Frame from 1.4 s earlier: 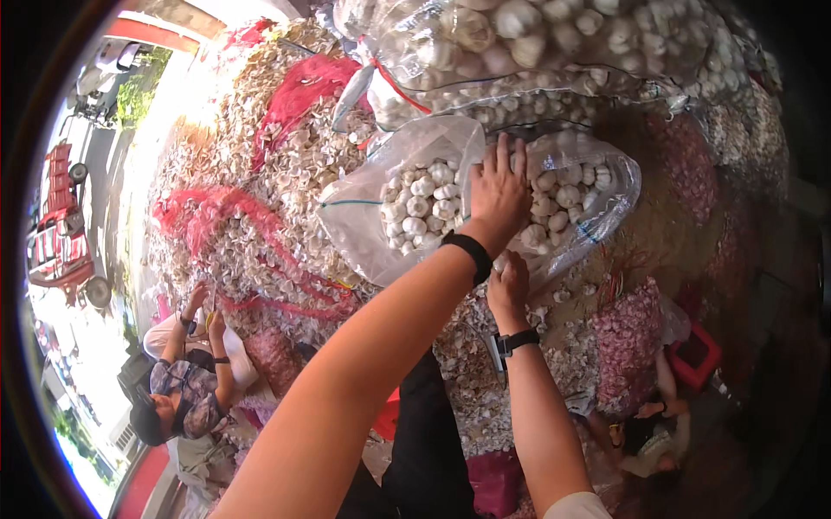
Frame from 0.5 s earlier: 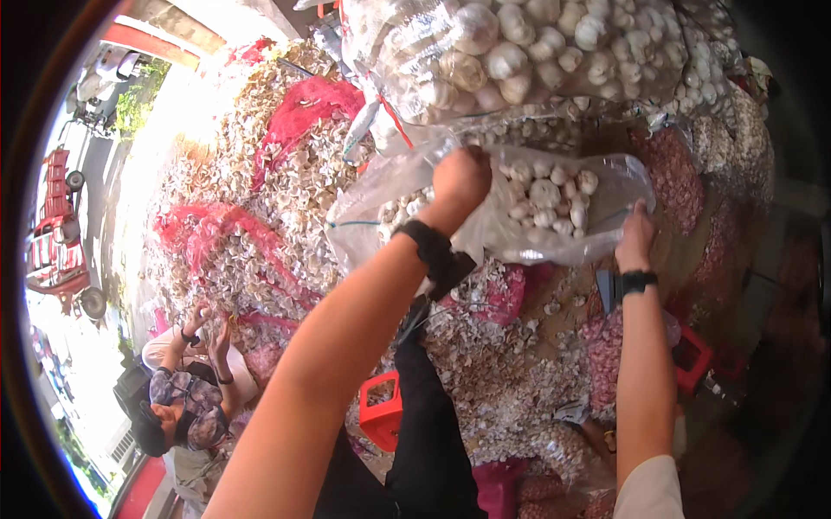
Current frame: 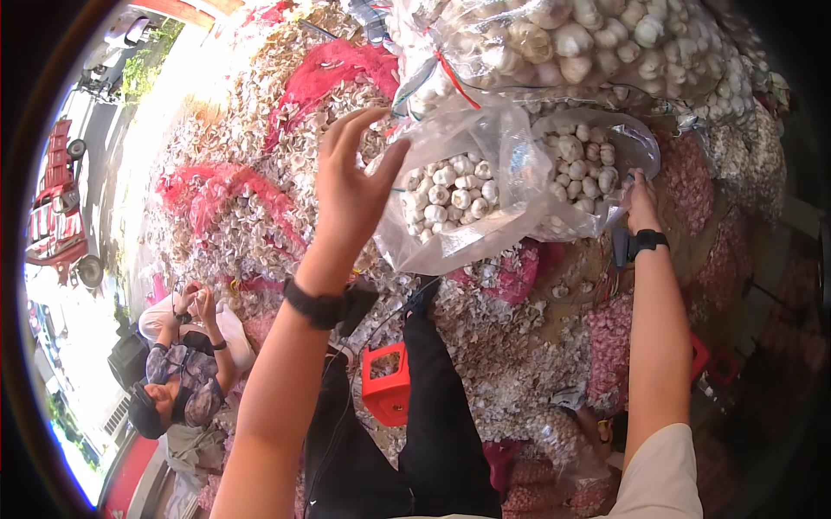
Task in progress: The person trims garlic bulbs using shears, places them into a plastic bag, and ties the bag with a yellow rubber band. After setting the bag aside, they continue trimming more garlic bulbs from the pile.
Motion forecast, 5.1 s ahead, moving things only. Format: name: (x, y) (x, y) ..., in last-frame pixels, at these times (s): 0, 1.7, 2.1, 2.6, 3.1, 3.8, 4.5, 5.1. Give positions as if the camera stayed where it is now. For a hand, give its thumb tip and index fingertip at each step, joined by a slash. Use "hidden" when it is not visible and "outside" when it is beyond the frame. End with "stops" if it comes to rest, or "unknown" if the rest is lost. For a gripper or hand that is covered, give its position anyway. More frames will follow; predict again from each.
clear plastic bag of garlic: (580, 171) (586, 194) (574, 159) (551, 166) (470, 178) (470, 178) hidden hidden
left hand: (411, 147)/(386, 119) (531, 205)/(518, 218) (510, 175)/(517, 188) (509, 172)/(511, 185) (381, 222)/(348, 205) (331, 257)/(335, 248) (276, 278)/(277, 274) (271, 242)/(268, 232)
right hand: (636, 172)/(629, 174) (651, 212)/(648, 213) (646, 116)/(646, 120) (600, 151)/(611, 133) (543, 202)/(555, 193) (453, 260)/(455, 254) (356, 274)/(357, 262) (357, 270)/(359, 258)

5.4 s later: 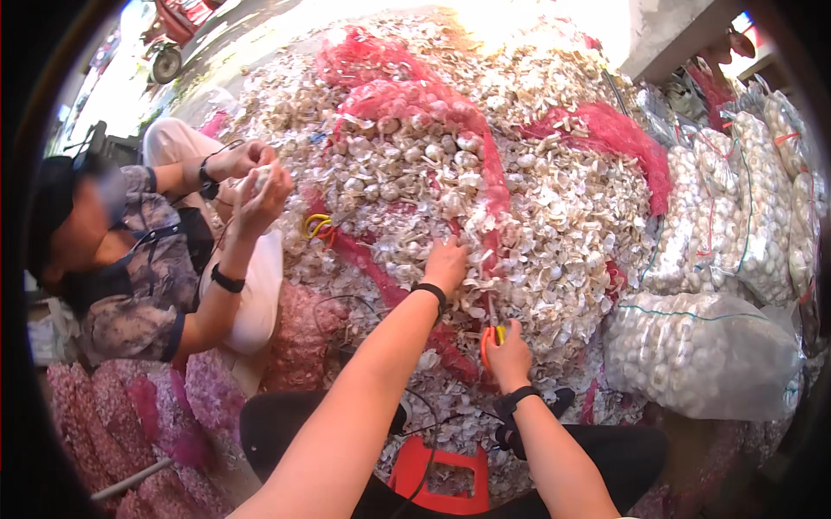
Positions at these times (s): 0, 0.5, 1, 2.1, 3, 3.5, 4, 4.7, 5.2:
orange and yellow handled shears: (492, 332) (539, 328) (579, 377) (574, 346) (542, 355) (534, 357) (567, 337) (591, 351) (599, 352)
white garlic bulb: hidden (477, 170) hidden (481, 281) (486, 306) (485, 304) (521, 359) (555, 357) (538, 339)
white garlic bulb: hidden hidden hidden (439, 321) (464, 348) hidden hidden hidden (501, 382)
left hand: (466, 265)/(466, 252) (462, 151)/(496, 168) (459, 248)/(453, 226) (449, 296)/(477, 259) (481, 308)/(504, 295) (476, 291)/(489, 299) (517, 379)/(536, 338) (533, 364)/(544, 341) (532, 363)/(544, 330)
right hand: (490, 333)/(513, 324) (547, 312)/(544, 314) (572, 350)/(540, 350) (560, 376)/(570, 319) (533, 391)/(561, 342) (531, 390)/(553, 337) (549, 364)/(561, 310) (571, 377)/(587, 315) (570, 383)/(596, 321)

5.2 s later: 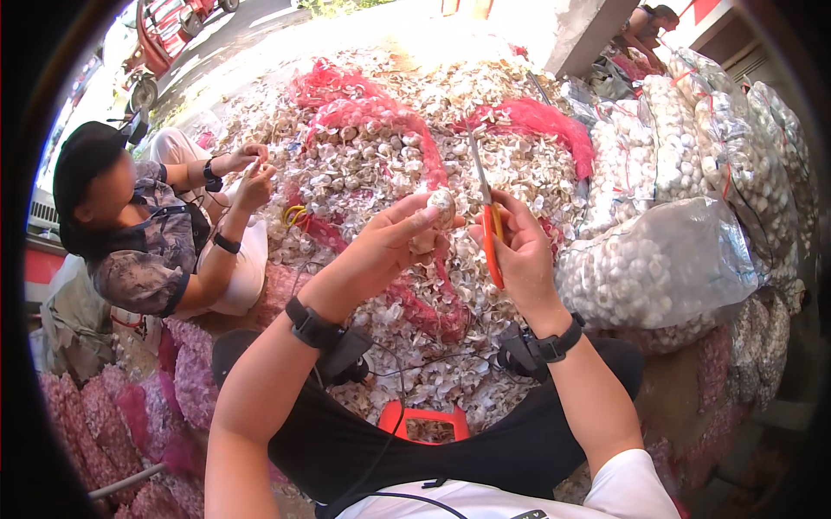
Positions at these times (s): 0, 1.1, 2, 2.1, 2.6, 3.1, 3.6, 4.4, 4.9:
orange and yellow handled shears: (488, 210) (493, 205) (505, 199) (496, 202) (477, 218) (491, 212) (494, 224) (493, 215) (479, 230)
white garlic bulb: (440, 204) (456, 231) (449, 210) (456, 220) (460, 232) (469, 235) (473, 238) (474, 240) (470, 248)
left hand: (436, 212)/(447, 205) (453, 242)/(458, 223) (433, 210)/(454, 208) (437, 214)/(457, 215) (450, 227)/(460, 224) (455, 239)/(463, 227) (458, 248)/(456, 237) (461, 248)/(452, 239) (461, 264)/(464, 241)
right hand: (472, 231)/(482, 195) (485, 224)/(491, 194) (497, 216)/(504, 192) (491, 220)/(497, 190) (467, 235)/(481, 199) (479, 241)/(487, 197) (481, 246)/(497, 204) (479, 238)/(494, 203) (489, 233)/(478, 228)

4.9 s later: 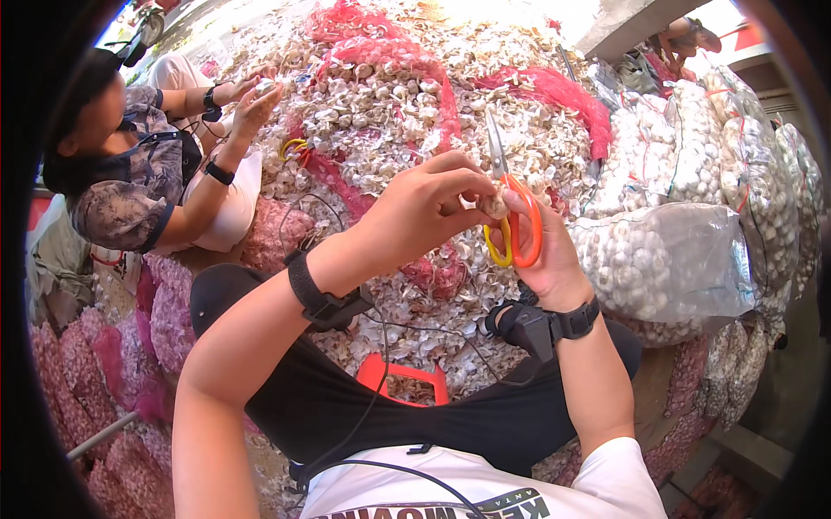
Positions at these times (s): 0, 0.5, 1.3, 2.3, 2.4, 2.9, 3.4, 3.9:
orange and yellow handled shears: (505, 186) (514, 170) (499, 177) (501, 177) (504, 175) (518, 166) (487, 180) (511, 168)
white garlic bulb: (495, 202) (487, 189) (493, 199) (492, 189) (495, 188) (509, 177) (483, 200) (474, 182)
left hand: (484, 218)/(492, 194) (486, 187)/(478, 173) (484, 204)/(480, 190) (479, 209)/(482, 199) (475, 203)/(479, 192) (475, 200)/(473, 188) (489, 225)/(475, 224) (484, 197)/(486, 178)
right hand: (516, 191)/(503, 184) (516, 187)/(512, 161) (519, 190)/(494, 177) (518, 187)/(500, 178) (520, 187)/(500, 177) (532, 181)/(508, 170) (511, 193)/(483, 187) (507, 184)/(506, 154)

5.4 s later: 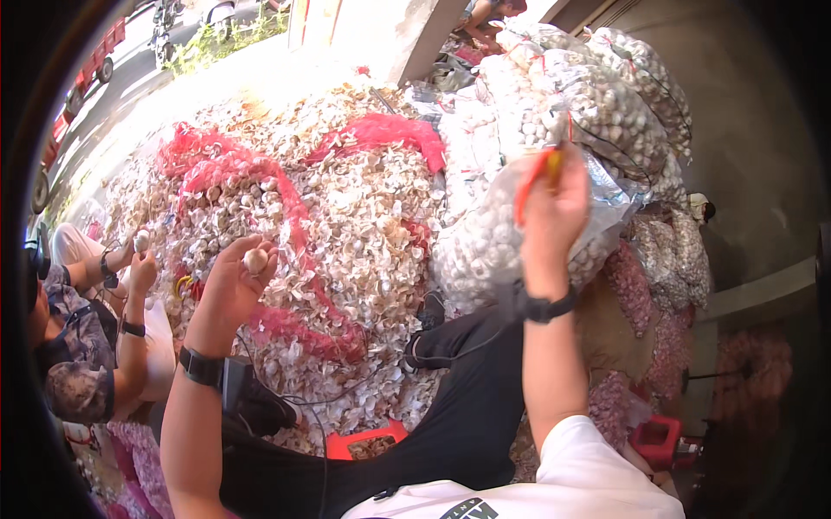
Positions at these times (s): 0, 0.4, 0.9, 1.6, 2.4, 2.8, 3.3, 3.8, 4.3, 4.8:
orange and yellow handled shears: (549, 162) (561, 159) (344, 251) (322, 261) (337, 239) (344, 233) (348, 235) (340, 240) (337, 248) (335, 253)
white garlic bulb: (256, 259) (247, 259) (250, 237) (273, 233) (314, 263) (311, 258) (292, 250) (273, 251) (284, 249) (284, 235)
left hand: (251, 236)/(263, 235) (243, 231)/(256, 220) (256, 244)/(253, 213) (279, 246)/(274, 227) (309, 272)/(314, 248) (311, 267)/(321, 244) (297, 245)/(305, 240) (276, 247)/(282, 246) (289, 245)/(296, 241) (291, 245)/(300, 235)
right hand: (530, 168)/(546, 140) (552, 152)/(564, 139) (330, 256)/(335, 227) (329, 285)/(325, 246) (330, 256)/(329, 231) (331, 253)/(334, 222) (333, 254)/(339, 224) (326, 263)/(334, 233) (323, 270)/(329, 238) (322, 274)/(328, 242)

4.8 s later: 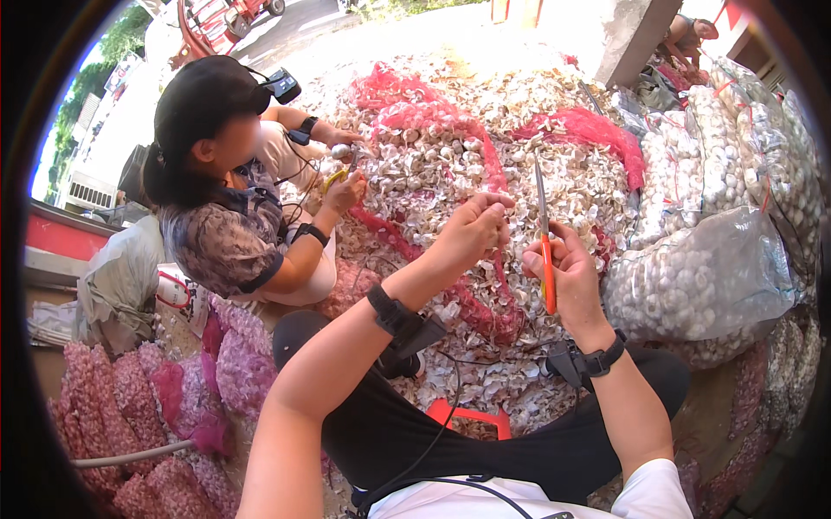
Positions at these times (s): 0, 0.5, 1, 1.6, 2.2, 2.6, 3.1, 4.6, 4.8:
orange and yellow handled shears: (545, 239) (536, 239) (552, 229) (561, 227) (555, 231) (563, 221) (567, 219) (556, 227) (564, 220)
white garlic bulb: (499, 202) (522, 246) (524, 236) (531, 248) (527, 246) (526, 235) (525, 234) (523, 249) (526, 237)
left hand: (505, 215)/(513, 208) (519, 235)/(533, 232) (521, 233)/(529, 222) (535, 248)/(536, 241) (527, 246)/(529, 234) (522, 235)/(526, 220) (520, 235)/(532, 219) (522, 244)/(526, 236) (522, 236)/(527, 223)
right hand: (529, 254)/(539, 225) (519, 255)/(534, 225) (536, 242)/(546, 215) (548, 241)/(553, 214) (542, 245)/(550, 215) (544, 235)/(553, 207) (546, 236)/(557, 204) (539, 246)/(545, 216) (545, 234)/(555, 204)

